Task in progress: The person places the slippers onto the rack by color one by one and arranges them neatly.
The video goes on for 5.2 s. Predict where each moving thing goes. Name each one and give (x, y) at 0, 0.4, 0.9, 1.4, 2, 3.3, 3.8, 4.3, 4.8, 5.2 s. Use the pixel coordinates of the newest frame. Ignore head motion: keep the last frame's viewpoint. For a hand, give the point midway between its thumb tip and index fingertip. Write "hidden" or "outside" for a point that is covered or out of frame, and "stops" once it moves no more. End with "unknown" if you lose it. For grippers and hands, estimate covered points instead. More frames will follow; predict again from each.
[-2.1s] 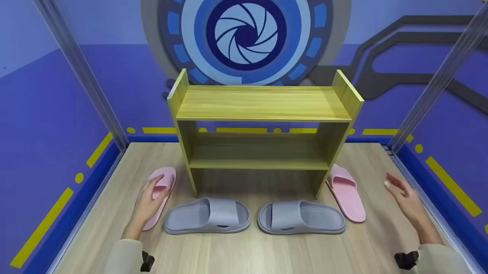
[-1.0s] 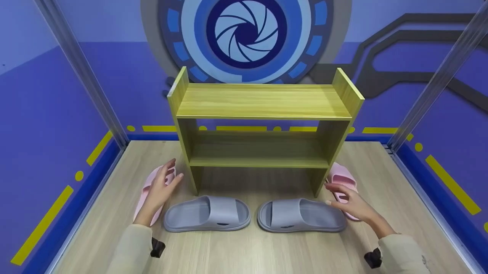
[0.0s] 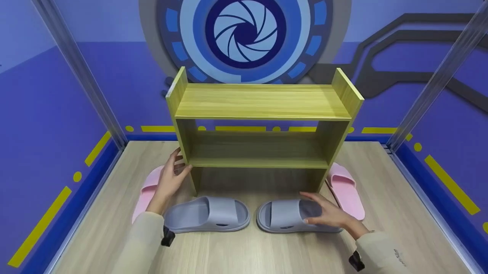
gray slipper: (300, 216) (300, 216) (300, 216) (300, 217) (301, 216) (299, 201) (299, 186) (299, 166) (298, 150) (298, 138)
right hand: (306, 209) (303, 214) (301, 215) (300, 216) (303, 214) (300, 197) (299, 183) (299, 162) (299, 144) (301, 131)

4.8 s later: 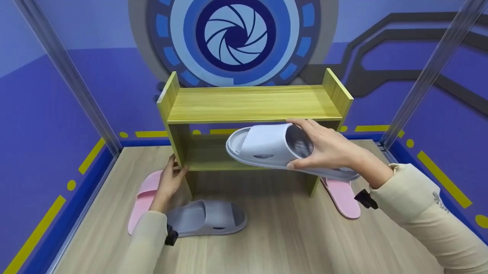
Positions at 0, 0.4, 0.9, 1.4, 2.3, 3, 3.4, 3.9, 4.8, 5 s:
gray slipper: (290, 151) (289, 139) (290, 114) (288, 105) (286, 107) (280, 104) stops
right hand: (291, 145) (292, 132) (294, 107) (295, 97) (290, 96) (284, 94) (283, 92) (283, 89) (339, 76) (347, 88)

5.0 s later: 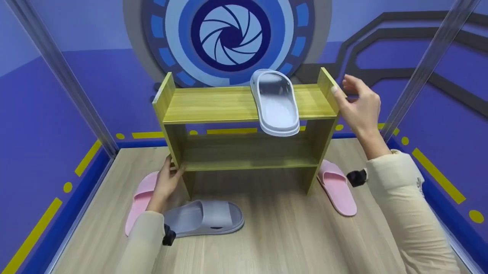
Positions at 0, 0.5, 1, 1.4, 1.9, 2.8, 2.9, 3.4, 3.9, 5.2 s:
left hand: (183, 162) (184, 162) (183, 162) (184, 162) (184, 162) (183, 179) (187, 189) (198, 211) (201, 217) (205, 219)
right hand: (341, 86) (334, 119) (327, 144) (323, 155) stops

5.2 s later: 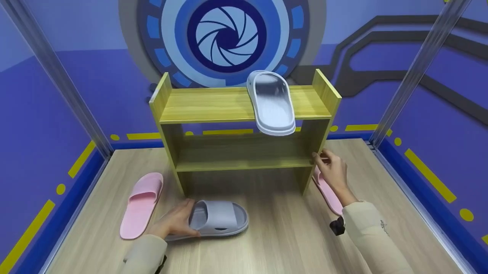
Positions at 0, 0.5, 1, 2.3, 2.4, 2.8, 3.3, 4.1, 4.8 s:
gray slipper: (204, 219) (212, 208) (213, 195) (200, 155) (200, 152) (200, 134) (204, 123) (212, 109) (211, 108)
left hand: (201, 219) (208, 209) (210, 195) (193, 156) (192, 153) (193, 137) (196, 126) (206, 110) (205, 109)

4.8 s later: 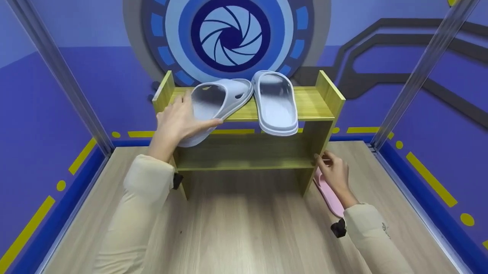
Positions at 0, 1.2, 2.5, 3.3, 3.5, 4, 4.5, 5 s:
gray slipper: (214, 107) (220, 109) (227, 103) stops
left hand: (208, 108) (208, 132) (222, 126) (207, 144) (202, 152) (188, 173) (163, 184) (145, 198)

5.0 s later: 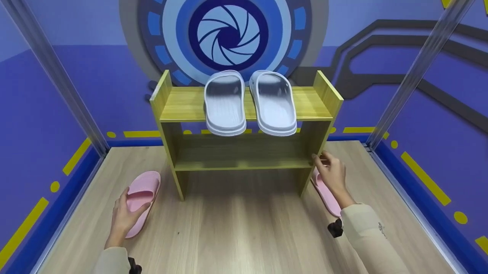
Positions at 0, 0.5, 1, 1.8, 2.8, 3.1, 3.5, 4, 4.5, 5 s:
pink slipper: (139, 202) (139, 202) (139, 202) (140, 202) (141, 203) (142, 209) (146, 217) (147, 223) (155, 225) (178, 215)
left hand: (142, 198) (140, 209) (137, 219) (136, 221) (131, 224) (130, 231) (130, 236) (130, 239) (139, 241) (161, 229)

